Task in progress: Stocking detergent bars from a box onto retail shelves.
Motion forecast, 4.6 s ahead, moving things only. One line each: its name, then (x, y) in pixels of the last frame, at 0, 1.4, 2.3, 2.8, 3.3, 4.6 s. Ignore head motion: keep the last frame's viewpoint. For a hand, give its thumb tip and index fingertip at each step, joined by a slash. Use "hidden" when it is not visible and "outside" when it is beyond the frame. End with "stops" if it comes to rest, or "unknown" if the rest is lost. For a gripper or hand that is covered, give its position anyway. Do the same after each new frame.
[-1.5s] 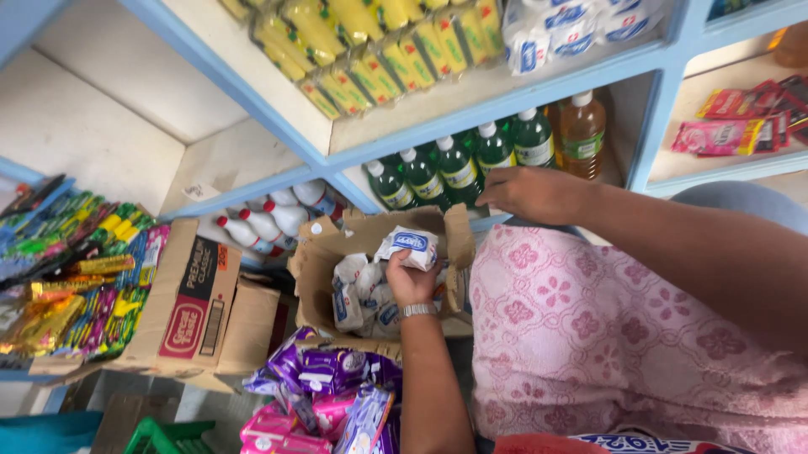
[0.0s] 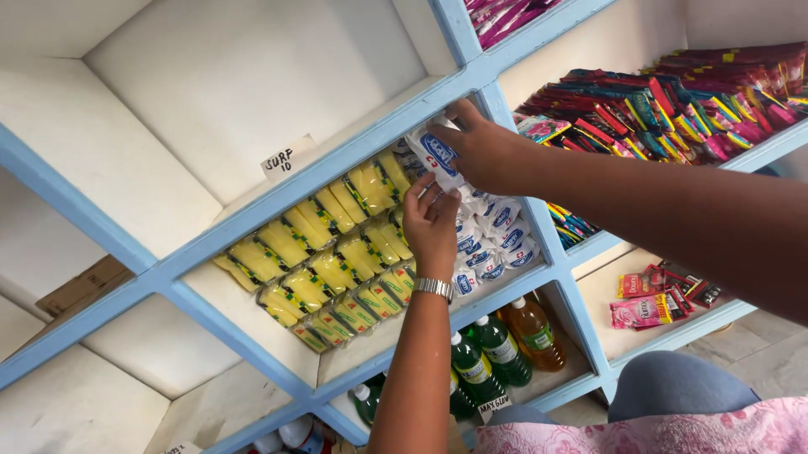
white Happy packet with blue logo: (437, 155) (416, 134) hidden hidden hidden hidden
left hand: (458, 194)/(433, 176) (496, 209)/(476, 175) (489, 236)/(478, 203) (410, 359)/(415, 345) outside/(399, 442) outside
right hand: (455, 169)/(426, 128) (438, 159)/(448, 154) (413, 186)/(409, 168) (453, 296)/(422, 293) (445, 332)/(431, 323) (416, 425)/(410, 414)

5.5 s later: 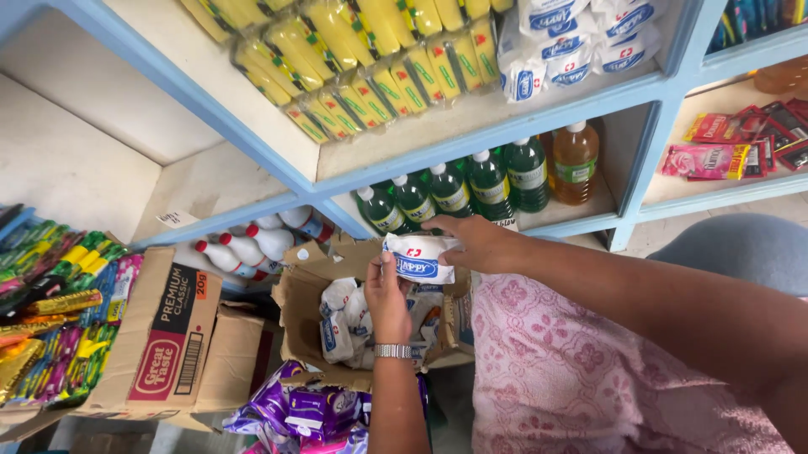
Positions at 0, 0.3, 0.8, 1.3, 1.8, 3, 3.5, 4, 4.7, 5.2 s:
white Happy packet with blue logo: (419, 259) (417, 262) (417, 228) outside outside outside outside stops
left hand: (385, 256)/(393, 259) (371, 260)/(384, 247) (413, 242)/(399, 236) (537, 4)/outside outside outside outside outside (544, 244)/(537, 196) unknown
right hand: (443, 264)/(425, 225) (439, 260)/(432, 237) (448, 237)/(440, 204) outside outside outside outside outside (581, 201)/(548, 145) (562, 193)/(538, 189)

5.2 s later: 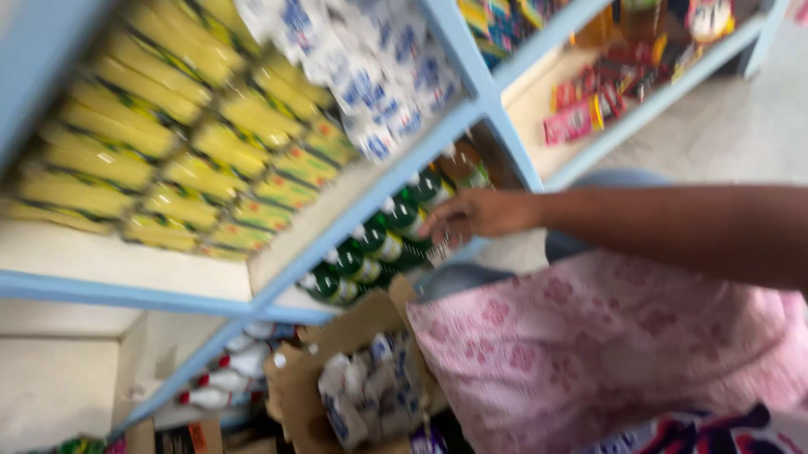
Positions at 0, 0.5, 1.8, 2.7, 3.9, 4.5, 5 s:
white Happy packet with blue logo: hidden hidden (370, 363) (366, 335) (365, 345) (340, 279) (229, 80)
right hand: (444, 233)/(424, 237) (463, 250)/(432, 253) (399, 317)/(392, 321) (368, 319)/(351, 298) (356, 324)/(356, 310) (360, 275)/(333, 278) (331, 137)/(228, 130)

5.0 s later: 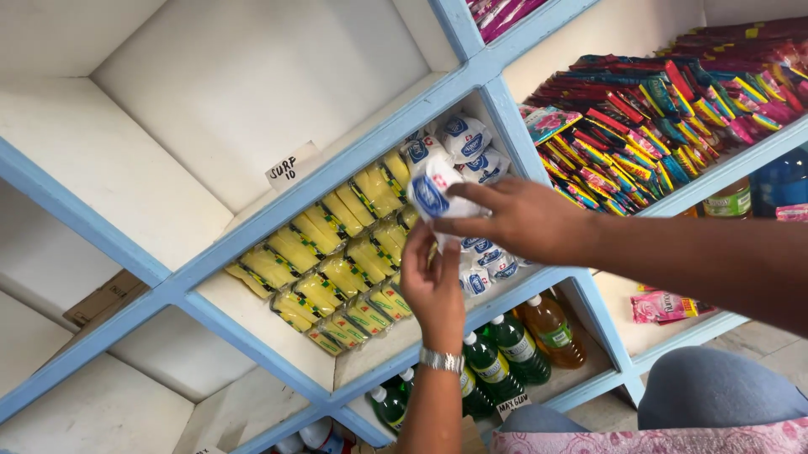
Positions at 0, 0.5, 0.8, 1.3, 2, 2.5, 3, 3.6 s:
white Happy packet with blue logo: (439, 195) (432, 140) (438, 135) hidden hidden hidden hidden hidden
left hand: (453, 241)/(429, 223) (436, 145)/(422, 120) (442, 135)/(435, 120) (454, 135)/(444, 116) (438, 239)/(426, 205) (391, 405)/(391, 391) outside outside
right hand: (485, 233)/(435, 217) (460, 143)/(440, 121) (467, 141)/(454, 123) (479, 149)/(459, 125) (473, 225)/(440, 201) (430, 407)/(401, 386) (436, 438)/(426, 426) (437, 428)/(430, 416)

